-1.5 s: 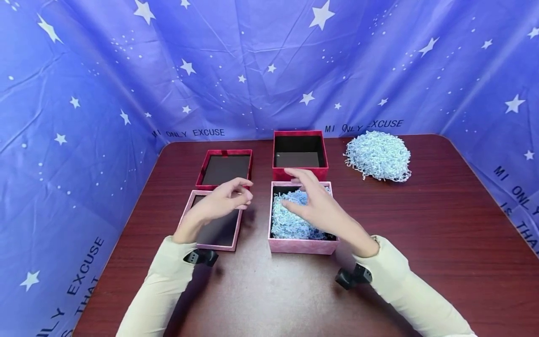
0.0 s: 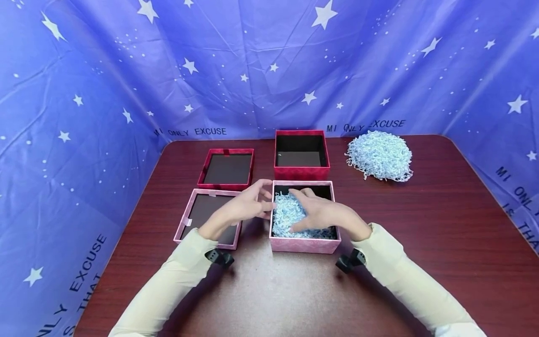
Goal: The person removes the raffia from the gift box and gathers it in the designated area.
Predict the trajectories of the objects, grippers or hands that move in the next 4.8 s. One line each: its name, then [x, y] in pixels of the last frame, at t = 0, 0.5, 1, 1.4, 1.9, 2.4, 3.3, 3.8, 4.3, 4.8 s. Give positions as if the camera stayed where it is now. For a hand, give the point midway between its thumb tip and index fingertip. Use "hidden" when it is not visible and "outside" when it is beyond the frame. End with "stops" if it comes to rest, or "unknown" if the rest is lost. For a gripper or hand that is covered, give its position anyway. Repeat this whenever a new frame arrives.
light blue raffia bunch: [294, 218] [294, 219] [296, 217] [302, 210] [310, 198] [326, 183] [399, 167] [410, 190] [418, 207] [418, 211]
right hand: [293, 209] [288, 213] [293, 206] [300, 193] [312, 177] [331, 161] [416, 141] [425, 168] [427, 189] [428, 194]

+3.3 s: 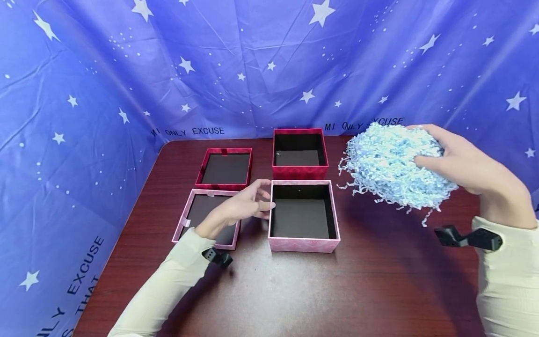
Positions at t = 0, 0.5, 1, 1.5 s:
light blue raffia bunch: [398, 166] [409, 189] [417, 205] [417, 209]
right hand: [414, 139] [423, 167] [426, 188] [426, 192]

